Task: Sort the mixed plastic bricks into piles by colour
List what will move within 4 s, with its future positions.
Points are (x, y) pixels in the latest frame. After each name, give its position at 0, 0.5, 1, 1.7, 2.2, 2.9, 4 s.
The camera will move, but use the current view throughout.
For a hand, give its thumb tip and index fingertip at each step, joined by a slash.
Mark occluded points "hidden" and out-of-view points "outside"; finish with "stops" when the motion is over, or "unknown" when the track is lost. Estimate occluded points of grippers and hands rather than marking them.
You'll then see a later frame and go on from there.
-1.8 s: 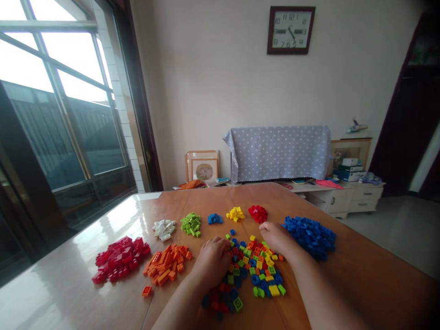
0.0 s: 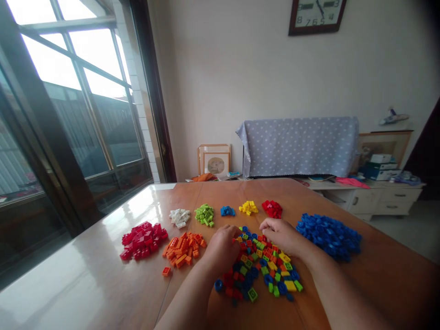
left hand: (236, 244)/(243, 237) (239, 244)/(243, 244) (198, 240)/(202, 240) (210, 232)/(216, 228) (232, 250)/(237, 251) (225, 237)/(227, 234) (224, 247)/(227, 243)
right hand: (264, 231)/(261, 232) (254, 238)/(250, 239) (255, 231)/(253, 234) (260, 230)/(254, 229) (256, 245)/(252, 243) (245, 241)/(241, 233) (270, 226)/(265, 221)

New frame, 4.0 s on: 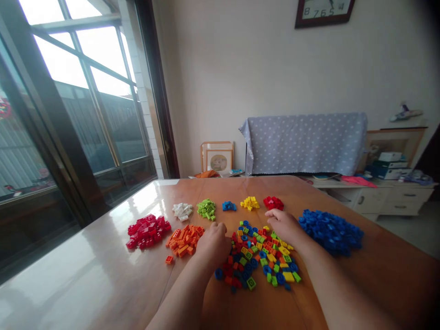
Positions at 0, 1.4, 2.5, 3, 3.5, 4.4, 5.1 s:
small yellow brick: hidden hidden (239, 236) (264, 213) (257, 215) (252, 209) (249, 210)
left hand: (224, 239)/(227, 235) (237, 237)/(240, 233) (245, 235)/(247, 230) (229, 232)/(233, 227) (232, 230)/(234, 229) (230, 231)/(233, 226) (231, 227)/(236, 225)
right hand: (271, 220)/(266, 216) (262, 224)/(263, 223) (247, 230)/(245, 229) (266, 214)/(267, 213) (258, 215)/(258, 216) (254, 205)/(256, 205) (262, 221)/(258, 218)

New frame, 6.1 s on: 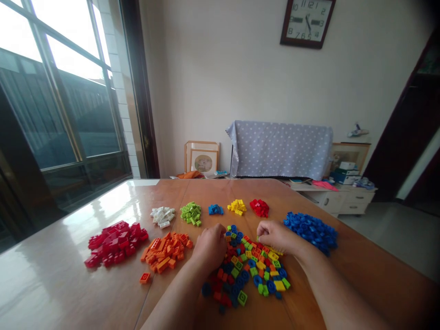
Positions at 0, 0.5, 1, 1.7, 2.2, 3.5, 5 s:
small lime green brick: hidden (244, 233) (229, 230) (197, 222) stops
left hand: (222, 237)/(225, 234) (239, 237)/(240, 239) (230, 237)/(231, 231) (200, 226)/(201, 220) unknown
right hand: (261, 240)/(261, 239) (246, 236)/(248, 233) (241, 233)/(238, 231) (247, 225)/(245, 228) (250, 222)/(248, 225) (256, 218)/(253, 222) (257, 218)/(255, 221)

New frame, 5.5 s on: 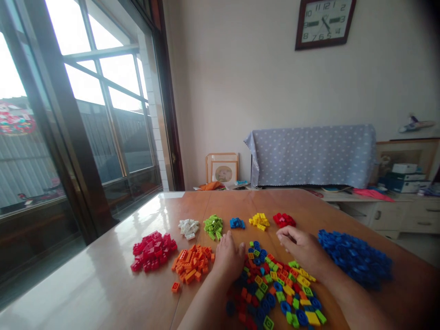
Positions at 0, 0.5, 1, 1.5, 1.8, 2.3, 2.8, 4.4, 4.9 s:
small lime green brick: hidden hidden (270, 262) (272, 265) (273, 264) (267, 255) (261, 246) (237, 233) hidden
left hand: (243, 245)/(230, 234) (248, 260)/(254, 252) (254, 267)/(263, 261) (253, 265)/(262, 257) (253, 265)/(262, 259) (255, 263)/(263, 256) (257, 257)/(262, 251) (244, 236)/(238, 230) (215, 231)/(216, 225)
right hand: (281, 237)/(279, 241) (285, 262)/(279, 259) (276, 266)/(273, 264) (278, 268)/(272, 263) (280, 269)/(275, 264) (278, 264)/(275, 263) (267, 252)/(265, 254) (273, 241)/(267, 238) (277, 238)/(278, 240)

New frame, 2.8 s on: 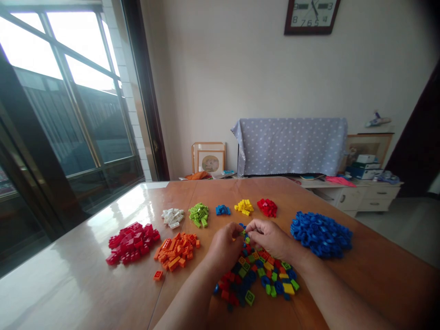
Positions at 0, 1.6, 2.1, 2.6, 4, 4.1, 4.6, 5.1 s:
small lime green brick: (245, 230) (222, 219) hidden hidden hidden hidden hidden hidden
left hand: (241, 240)/(245, 235) (228, 222)/(223, 216) (200, 219)/(201, 213) (213, 212)/(211, 208) (198, 212)/(198, 211) (198, 210)/(198, 208) (232, 219)/(228, 218) (240, 260)/(233, 238)
right hand: (250, 235)/(248, 237) (256, 224)/(250, 222) (260, 222)/(260, 223) (257, 225)/(255, 223) (255, 225)/(250, 219) (256, 224)/(252, 219) (264, 225)/(259, 227) (264, 250)/(260, 243)

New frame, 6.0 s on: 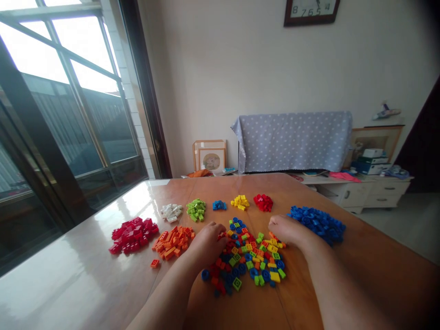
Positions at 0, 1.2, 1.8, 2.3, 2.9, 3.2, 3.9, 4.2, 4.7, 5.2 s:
small orange brick: hidden hidden (259, 232) (258, 232) (250, 228) (235, 228) hidden hidden hidden hidden
small orange brick: hidden hidden hidden hidden hidden hidden (257, 228) (257, 228) (258, 229) (229, 234)
left hand: (226, 238)/(226, 234) (227, 235)/(227, 232) (228, 238)/(230, 234) (231, 242)/(232, 237) (233, 239)/(237, 229) (236, 237)/(239, 231) (180, 228)/(181, 225) (183, 216)/(184, 213) (220, 227)/(223, 226) (235, 236)/(236, 232)
right hand: (272, 228)/(273, 236) (266, 221)/(260, 220) (263, 232)/(265, 232) (261, 234)/(263, 233) (249, 229)/(254, 230) (235, 230)/(236, 233) (248, 214)/(248, 218) (260, 210)/(258, 211) (261, 229)/(261, 229) (232, 230)/(232, 236)

